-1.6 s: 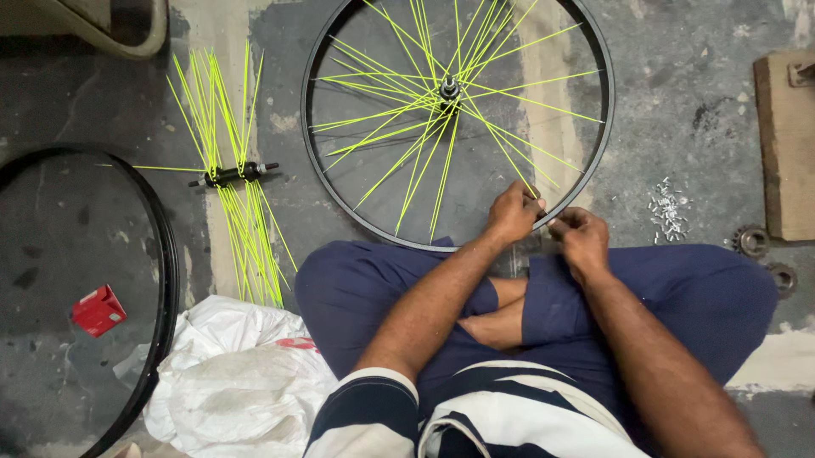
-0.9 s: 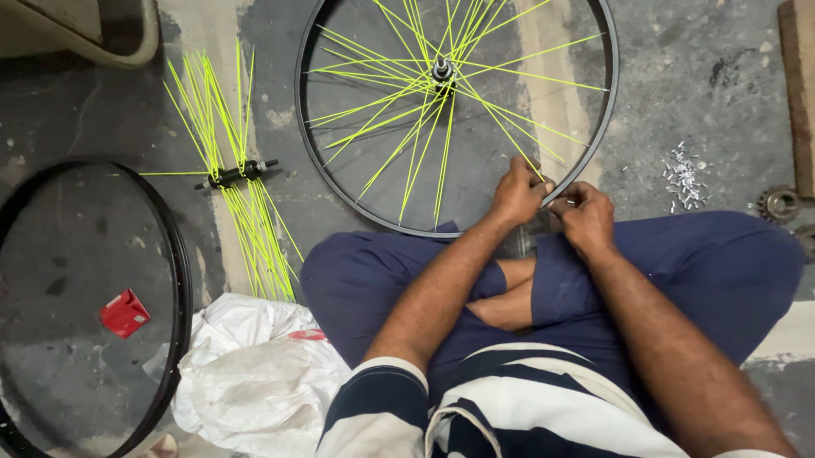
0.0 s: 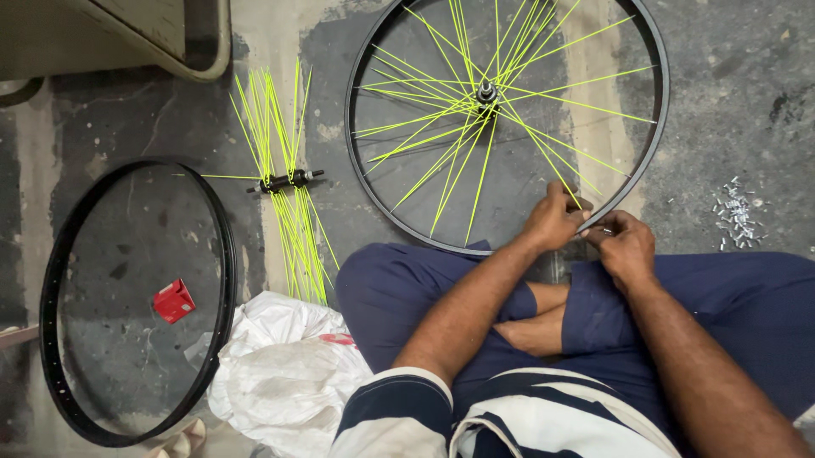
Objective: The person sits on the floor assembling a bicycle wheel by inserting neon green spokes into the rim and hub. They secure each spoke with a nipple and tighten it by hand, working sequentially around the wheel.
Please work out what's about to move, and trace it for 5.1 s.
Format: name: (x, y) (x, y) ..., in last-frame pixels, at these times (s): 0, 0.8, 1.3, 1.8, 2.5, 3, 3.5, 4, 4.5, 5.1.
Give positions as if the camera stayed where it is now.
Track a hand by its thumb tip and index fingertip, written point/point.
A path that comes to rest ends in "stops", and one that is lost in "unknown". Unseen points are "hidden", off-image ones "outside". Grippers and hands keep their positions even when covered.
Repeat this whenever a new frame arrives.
left hand: (588, 211)/(569, 187) (587, 208)/(561, 185) (590, 207)/(566, 182) (593, 203)/(574, 176) (503, 156)/(486, 135) (470, 120)/(477, 118) (449, 109)/(441, 102) (445, 116)/(430, 104) (439, 139)/(420, 130) (486, 180)/(477, 172)
right hand: (586, 233)/(596, 226) (588, 229)/(598, 224) (589, 226)/(597, 220) (608, 225)/(604, 217) (581, 220)/(583, 229) (576, 219)/(574, 233) (579, 214)/(574, 227) (576, 210)/(572, 224) (585, 202)/(580, 214) (597, 189)/(596, 200)

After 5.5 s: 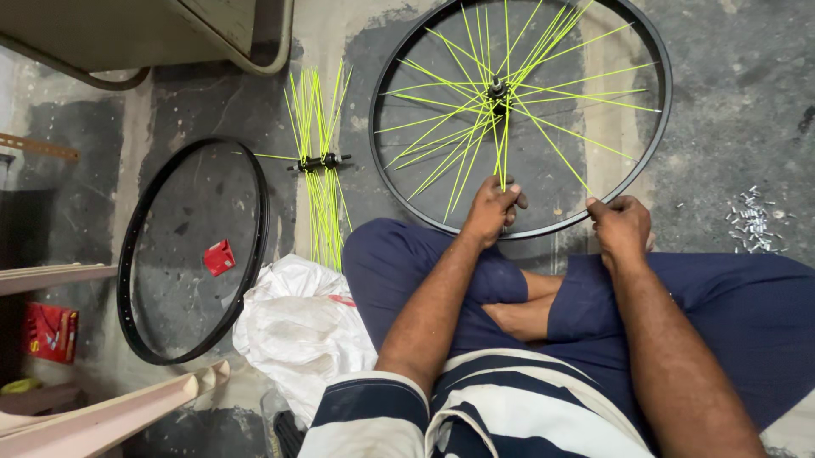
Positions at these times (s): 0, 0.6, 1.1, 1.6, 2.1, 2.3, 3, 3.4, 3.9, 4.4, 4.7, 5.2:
left hand: (516, 188)/(513, 181) (503, 184)/(510, 185) (510, 193)/(510, 196) (489, 195)/(485, 187) (514, 216)/(502, 212) (536, 226)/(531, 229) (584, 188)/(582, 194) (594, 188)/(588, 195) (594, 190)/(586, 199) (591, 190)/(585, 197) (591, 189)/(584, 196) (587, 192)/(578, 195)
right hand: (590, 200)/(601, 210) (582, 206)/(595, 217) (584, 205)/(596, 216) (584, 208)/(597, 218) (587, 208)/(598, 220) (591, 208)/(601, 220) (597, 213)/(600, 208) (605, 207)/(612, 205) (595, 209)/(600, 203) stops

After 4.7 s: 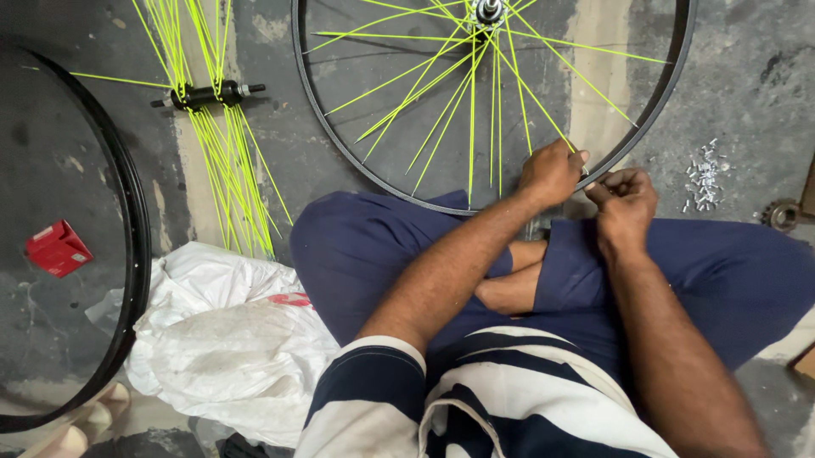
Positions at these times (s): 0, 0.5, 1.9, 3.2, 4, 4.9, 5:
black bicycle wheel with neon green spokes: (489, 20) (494, 13) (484, 20) (487, 18) (490, 14) (500, 8) (502, 10)
left hand: (584, 153)/(569, 157) (586, 161)/(570, 161) (562, 165)/(569, 148) (562, 166)/(575, 153) (572, 161)/(584, 143) (577, 161)/(586, 148) (583, 157)/(593, 144)
right hand: (588, 187)/(611, 180) (590, 183)/(599, 172) (569, 182)/(577, 174) (578, 178)/(577, 173) (567, 179)/(565, 174) (572, 174)/(570, 170) (574, 174)/(571, 170)

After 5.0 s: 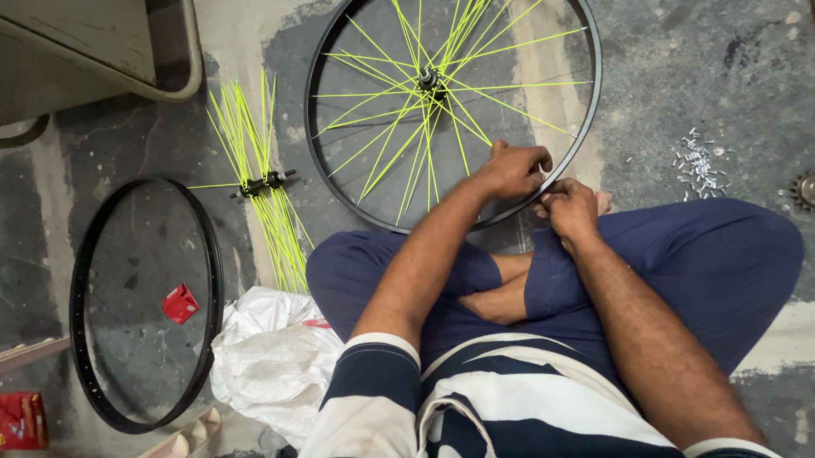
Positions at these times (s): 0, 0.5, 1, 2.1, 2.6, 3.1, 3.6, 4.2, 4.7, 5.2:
black bicycle wheel with neon green spokes: (436, 89) (441, 86) (428, 87) (425, 90) (420, 85) (419, 96) stops
left hand: (540, 177)/(547, 165) (511, 193)/(505, 192) (519, 174)/(511, 169) (522, 169)/(509, 166) (520, 169)/(505, 162) (524, 188)/(530, 173) (523, 190)/(531, 172) (519, 194)/(531, 178) (522, 191)/(532, 178) (511, 186)/(521, 177)
right hand: (546, 195)/(543, 192) (552, 191)/(548, 187) (537, 196)/(540, 188) (533, 196)/(544, 189) (533, 193)/(540, 187) (525, 201)/(529, 191) (525, 204)/(532, 194) (522, 207)/(531, 196) (524, 208)/(530, 196) (678, 161)/(676, 159)

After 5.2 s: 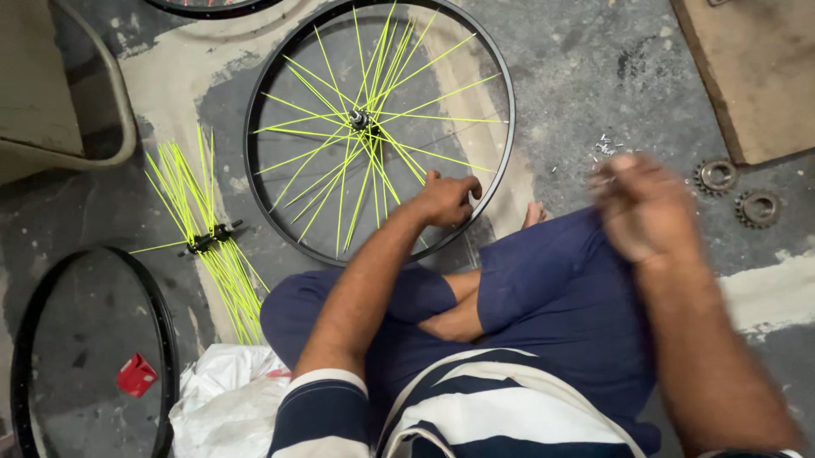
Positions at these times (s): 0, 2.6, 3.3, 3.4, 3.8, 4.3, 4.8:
black bicycle wheel with neon green spokes: (367, 127) (356, 106) (359, 112) (362, 112) (369, 106) (392, 97) (395, 82)
right hand: (615, 168)/(614, 166) (377, 153)/(376, 128) (381, 147)/(384, 133) (382, 153)/(383, 136) (378, 156)/(383, 142) (407, 149)/(406, 133) (412, 170)/(418, 160)

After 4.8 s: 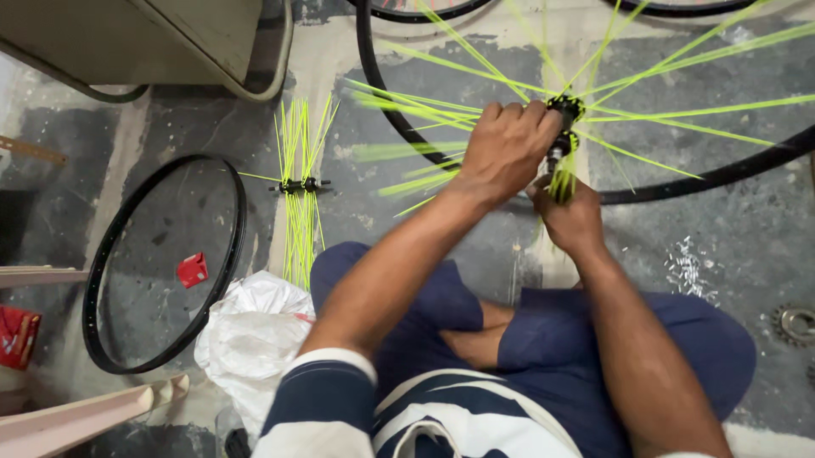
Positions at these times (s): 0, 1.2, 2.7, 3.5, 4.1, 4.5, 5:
black bicycle wheel with neon green spokes: (563, 117) (483, 180) (494, 178) (495, 174) (503, 176) stops
left hand: (538, 136)/(539, 132) (479, 149)/(478, 148) (510, 230)/(492, 202) (504, 207)/(490, 198) (500, 209)/(487, 198) (496, 210)/(481, 197) (495, 209)/(491, 202)
right hand: (535, 193)/(542, 189) (511, 259)/(524, 263) (556, 238)/(579, 239) (520, 211)/(528, 213) (508, 200)/(512, 190) (517, 208)/(525, 194) (503, 228)/(515, 215)

